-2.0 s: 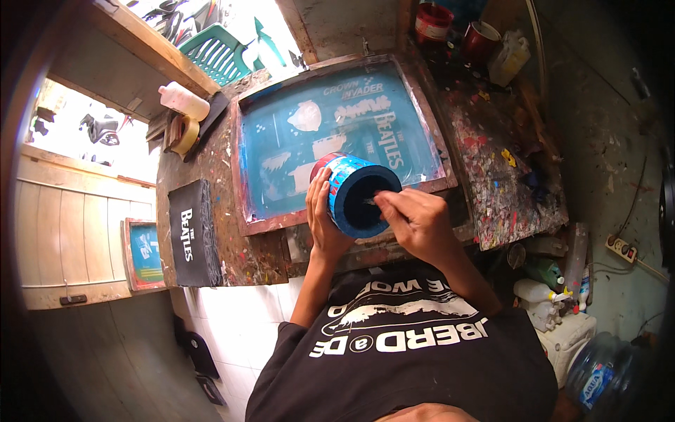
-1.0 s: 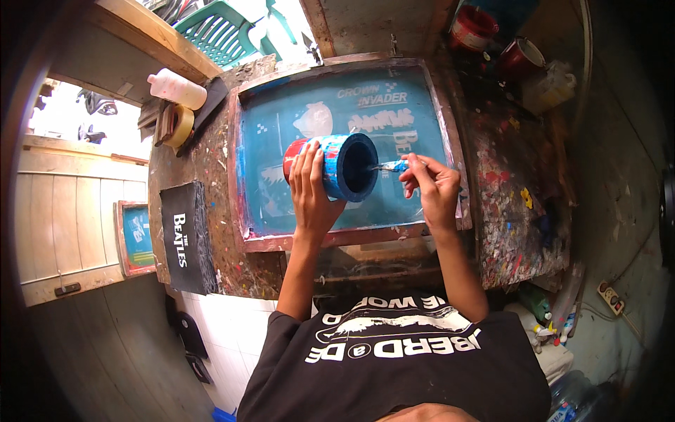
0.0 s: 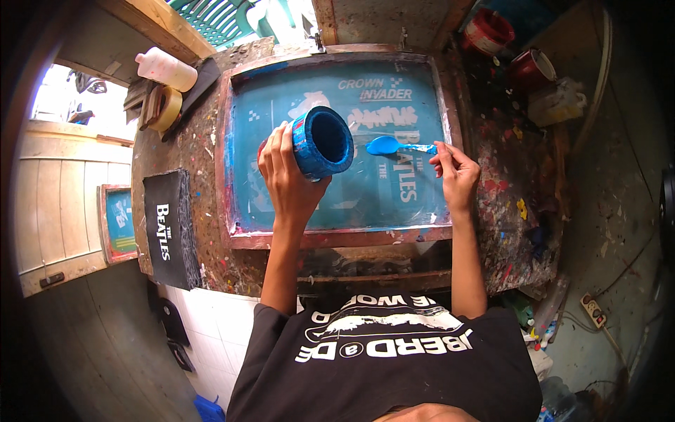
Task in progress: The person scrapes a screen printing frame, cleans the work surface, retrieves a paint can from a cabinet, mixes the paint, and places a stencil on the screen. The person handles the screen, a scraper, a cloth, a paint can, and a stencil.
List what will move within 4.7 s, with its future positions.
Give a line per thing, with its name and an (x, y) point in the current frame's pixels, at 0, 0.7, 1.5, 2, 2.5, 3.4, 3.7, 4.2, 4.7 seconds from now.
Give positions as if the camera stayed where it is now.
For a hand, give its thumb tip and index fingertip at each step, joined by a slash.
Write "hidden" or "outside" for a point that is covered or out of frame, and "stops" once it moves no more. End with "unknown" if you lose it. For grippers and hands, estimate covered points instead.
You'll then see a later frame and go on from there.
blue paint can: (311, 145) (328, 144) (503, 74) (510, 66) (510, 78) stops
paint-covered spoon: (402, 147) (416, 143) (498, 66) hidden hidden hidden hidden hidden hidden
wooden screen printing frame: (340, 148) (340, 148) (340, 148) (340, 148) (340, 148) (336, 143) (334, 144) (248, 57) (302, 38)
small squeegee: hidden hidden hidden hidden (429, 158) (389, 211) (399, 214) hidden hidden
clear plastic registration sheet: hidden hidden hidden hidden hidden hidden hidden (395, 167) (382, 182)
left hand: (326, 166)/(291, 125) (324, 167)/(327, 111) (489, 101)/(464, 45) (508, 93)/(494, 48) (372, 135)/(350, 103) (336, 242)/(315, 215) (327, 236)/(292, 207) (374, 154)/(375, 131) (327, 145)/(299, 112)
right hand: (439, 144)/(433, 144) (442, 157)/(440, 143) (523, 153)/(533, 151) (529, 164)/(541, 141) (432, 165)/(438, 152) (387, 235)/(384, 215) (382, 235)/(381, 200) (386, 61)/outside (403, 9)/outside

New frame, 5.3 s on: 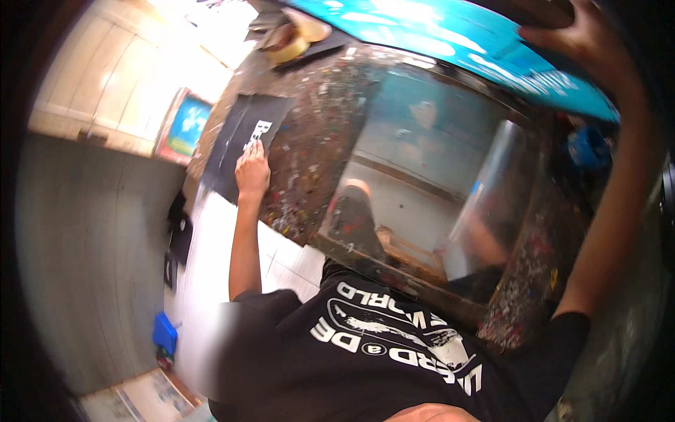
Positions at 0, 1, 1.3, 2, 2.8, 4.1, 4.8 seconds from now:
clear plastic registration sheet: (483, 183) (483, 183) (483, 183) (545, 221) (489, 185) (469, 181) (463, 185)
black Beatles-print fabric piece: (251, 142) (454, 186) (453, 185) (455, 185) (455, 185) (453, 183) (442, 181)
left hand: (269, 153)/(261, 141) (486, 205)/(492, 174) (478, 198)/(485, 168) (489, 238)/(503, 227) (441, 182)/(458, 115) (430, 183)/(457, 150) (416, 187)/(439, 152)
right hand: (534, 49)/(546, 3) (531, 32)/outside stops

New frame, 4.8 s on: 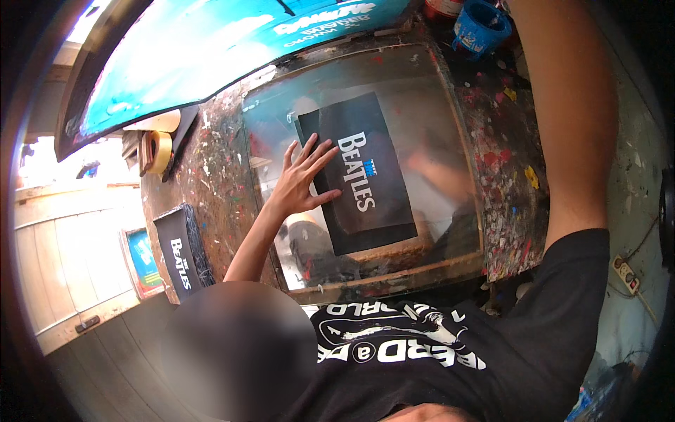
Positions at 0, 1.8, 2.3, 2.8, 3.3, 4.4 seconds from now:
wooden screen printing frame: hidden hidden hidden hidden (277, 150) (325, 152)
small squeegee: hidden hidden hidden hidden (371, 145) (378, 188)

